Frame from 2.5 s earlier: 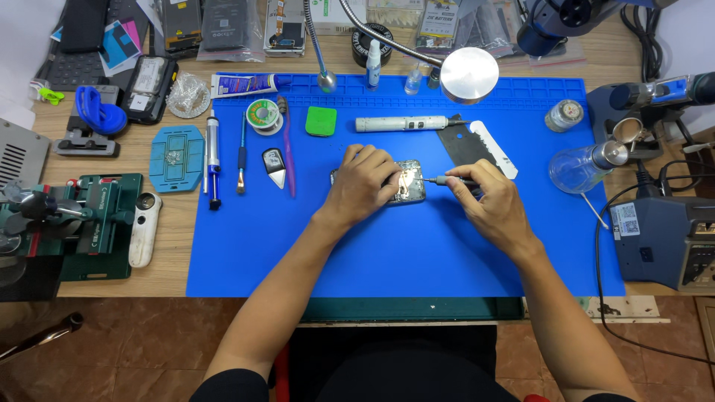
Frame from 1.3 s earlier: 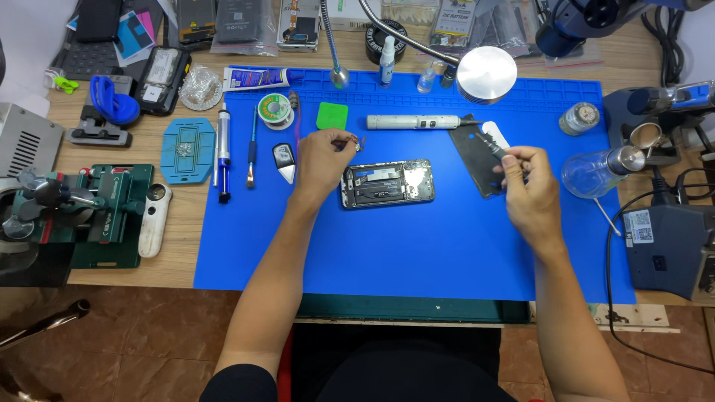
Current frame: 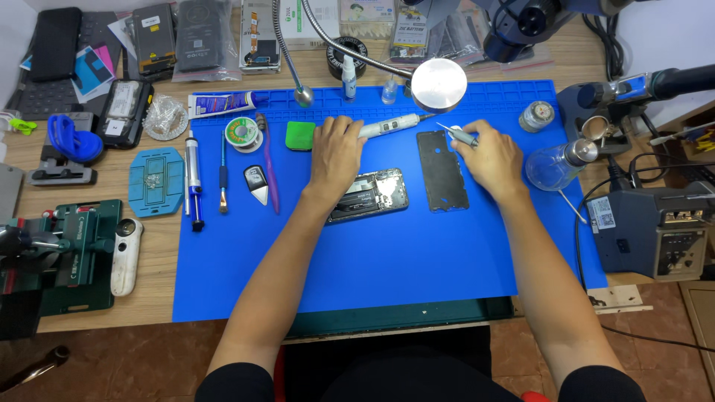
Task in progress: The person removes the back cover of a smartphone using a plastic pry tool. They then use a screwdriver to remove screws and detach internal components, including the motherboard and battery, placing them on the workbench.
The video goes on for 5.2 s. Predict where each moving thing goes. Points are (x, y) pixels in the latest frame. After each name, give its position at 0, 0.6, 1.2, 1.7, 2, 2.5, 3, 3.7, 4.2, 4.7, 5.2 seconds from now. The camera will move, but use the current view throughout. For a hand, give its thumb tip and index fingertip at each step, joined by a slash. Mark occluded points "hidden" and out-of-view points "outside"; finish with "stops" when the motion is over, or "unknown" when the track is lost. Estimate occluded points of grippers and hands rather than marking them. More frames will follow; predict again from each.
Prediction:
small grey precision screwdriver: (461, 135) (480, 136) (403, 162) (395, 144) (430, 167) (415, 173) (407, 175) (396, 177) (426, 161) (418, 168) (400, 170)
light grey electric rotary pen: (387, 126) (370, 140) (214, 157) (209, 173) stops
white plastic pry tool: hidden (509, 131) (512, 156) stops
left hand: (365, 139)/(361, 126) (348, 160)/(343, 148) (220, 183)/(208, 183) (289, 179)/(289, 167) (385, 217)/(379, 162) (383, 221)/(375, 177) (385, 220)/(371, 182) (384, 220)/(375, 174) (338, 162)/(344, 163) (282, 169)/(288, 162) (274, 164)/(281, 155)
right hand: (456, 145)/(465, 132) (476, 138)/(478, 139) (402, 171)/(400, 159) (392, 148)/(391, 138) (424, 169)/(430, 163) (405, 176)/(410, 169) (392, 188)/(389, 176) (404, 186)/(390, 162) (420, 161)/(425, 159) (411, 176)/(415, 167) (404, 178)/(394, 156)

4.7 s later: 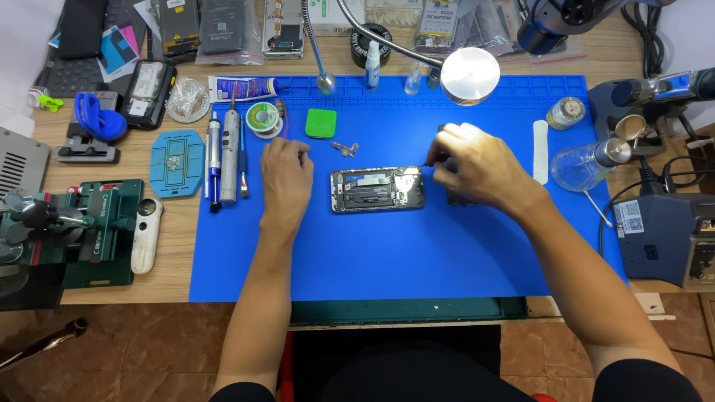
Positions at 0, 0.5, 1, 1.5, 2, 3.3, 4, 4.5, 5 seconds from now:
small grey precision screwdriver: (440, 160) (422, 161) (429, 157) (430, 156) (419, 159) (404, 161) (444, 151) stops
left hand: (301, 156)/(307, 149) (294, 150)/(301, 141) (342, 152)/(350, 144) (381, 169)/(382, 167) (329, 153)/(332, 150) (388, 186)/(383, 170) (400, 198)/(389, 168) (401, 214)/(384, 164) (401, 205)/(381, 159)
right hand: (432, 168)/(437, 159) (425, 170)/(416, 147) (424, 171)/(428, 137) (423, 157)/(422, 150) (412, 161)/(417, 154) (405, 163)/(396, 141) (447, 157)/(442, 143) (451, 160)/(447, 146) (431, 157)/(433, 150)

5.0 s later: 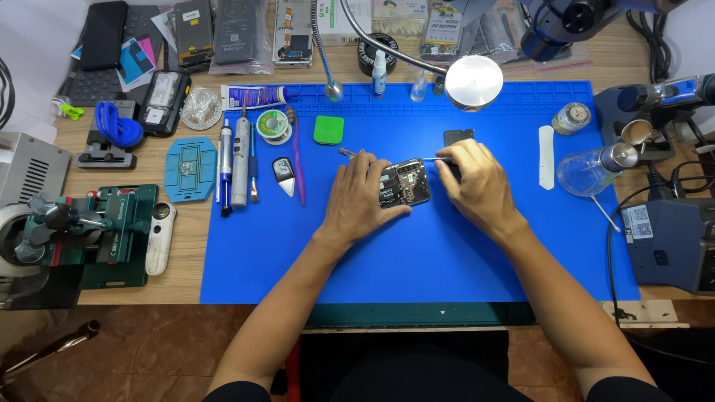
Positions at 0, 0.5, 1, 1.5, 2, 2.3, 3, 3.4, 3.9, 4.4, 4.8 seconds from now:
small grey precision screwdriver: (446, 160) (443, 160) (433, 165) hidden hidden hidden (430, 156) (433, 166) (432, 164) (435, 158) (477, 162)
left hand: (407, 210)/(388, 164) (408, 216)/(388, 171) (409, 218)/(389, 172) (408, 221)/(389, 175) (408, 221)/(388, 174) (411, 221)/(391, 171) (401, 188)/(392, 164) (367, 158)/(361, 161) (375, 162)/(376, 161) (375, 162)/(369, 163) (313, 166)/(310, 141)
right hand: (437, 162)/(438, 155) (438, 167)/(438, 152) (431, 161)/(434, 158) (410, 164)/(432, 159) (413, 154)/(419, 149) (410, 168)/(408, 151) (425, 160)/(429, 150) (429, 167)/(429, 159) (421, 166)/(424, 161) (433, 157)/(435, 151) (480, 166)/(476, 150)

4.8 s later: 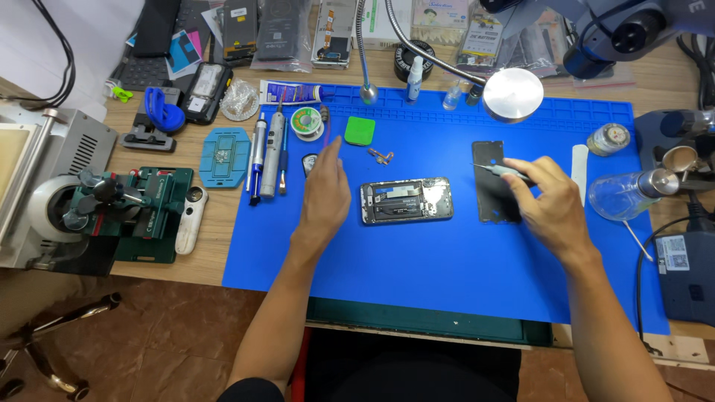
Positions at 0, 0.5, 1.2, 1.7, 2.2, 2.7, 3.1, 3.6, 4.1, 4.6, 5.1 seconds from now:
small grey precision screwdriver: (505, 172) (513, 187) (521, 184) (468, 196) (451, 194) hidden hidden hidden (460, 182) (530, 172) (531, 182)
left hand: (339, 162)/(338, 137) (372, 179)/(354, 151) (373, 154)/(373, 151) (427, 222)/(425, 172) (427, 224)/(425, 174) (427, 225)/(417, 182) (429, 224)/(417, 183) (428, 224)/(420, 182) (420, 192)/(412, 190) (392, 165)/(398, 154) (417, 216)/(408, 167)
right hand: (508, 176)/(505, 160) (513, 189)/(509, 175) (516, 185)/(519, 183) (450, 195)/(455, 190) (445, 193)/(453, 191) (430, 194)/(433, 173) (424, 202)/(429, 177) (436, 189)/(442, 179) (454, 182)/(457, 176) (528, 176)/(534, 170) (461, 187)/(469, 173)

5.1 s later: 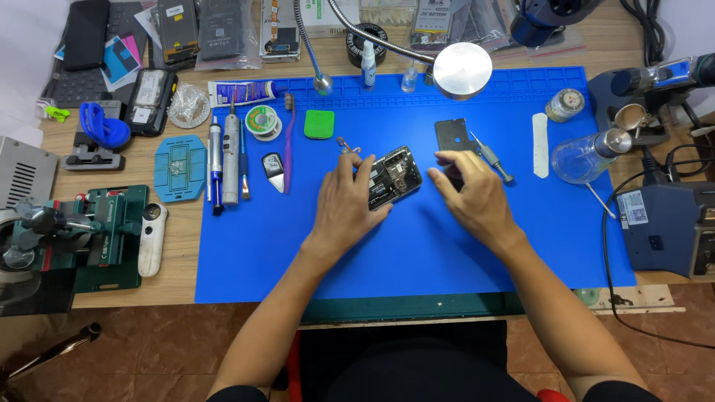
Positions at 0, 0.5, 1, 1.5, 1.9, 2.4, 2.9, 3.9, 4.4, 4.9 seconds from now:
opened smartphone: (384, 181) (396, 181) (393, 179) (390, 183) (396, 182) (394, 181) (402, 202) (396, 207) stops
black motherboard cover frame: hidden (410, 161) (410, 158) (409, 156) (424, 146) (437, 148) (429, 126) (378, 142) (373, 132) (374, 131)
left hand: (389, 206)/(373, 158) (400, 205)/(379, 164) (401, 208)/(378, 167) (402, 205)/(374, 166) (403, 206)/(375, 165) (405, 206)/(378, 163) (409, 225)/(396, 175) (328, 147)/(333, 140) (356, 158)/(347, 150) (346, 146)/(349, 145)
right hand: (428, 172)/(434, 157) (391, 167)/(410, 142) (393, 168)/(406, 146) (412, 151)/(413, 149) (433, 144)/(430, 150) (446, 138)/(440, 146) (437, 133)/(435, 124) (392, 153)/(391, 144) (388, 144)/(386, 121) (389, 156)/(385, 149)

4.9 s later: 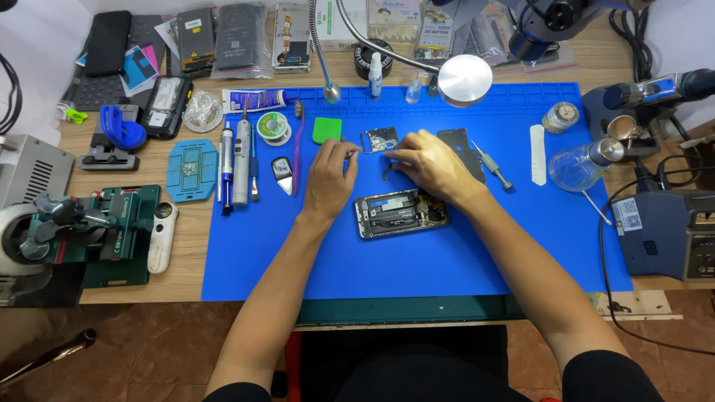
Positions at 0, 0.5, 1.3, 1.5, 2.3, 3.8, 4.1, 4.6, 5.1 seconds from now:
small grey precision screwdriver: (492, 165) (492, 165) (492, 165) (492, 165) (511, 151) (507, 152) (510, 154) (511, 151) (511, 148)
white plastic pry tool: (537, 154) (537, 154) (480, 129) (487, 129) (535, 132) stops
small curved black strip: (388, 171) (384, 168) hidden hidden (477, 134) stops
left hand: (355, 153)/(357, 151) (383, 171)/(383, 168) (368, 160)/(377, 150) (366, 159)/(375, 151) (412, 234)/(402, 186) (392, 181)/(390, 188) (392, 180)/(391, 188) (389, 172)/(395, 178) (387, 231)/(380, 179)
right hand: (395, 164)/(391, 157) (396, 167)/(401, 164) (488, 134)/(485, 129) (486, 134)/(481, 130) (507, 161)/(513, 149) (497, 158)/(507, 143) (424, 160)/(425, 162) (485, 137)/(482, 129) (514, 158)/(517, 156)

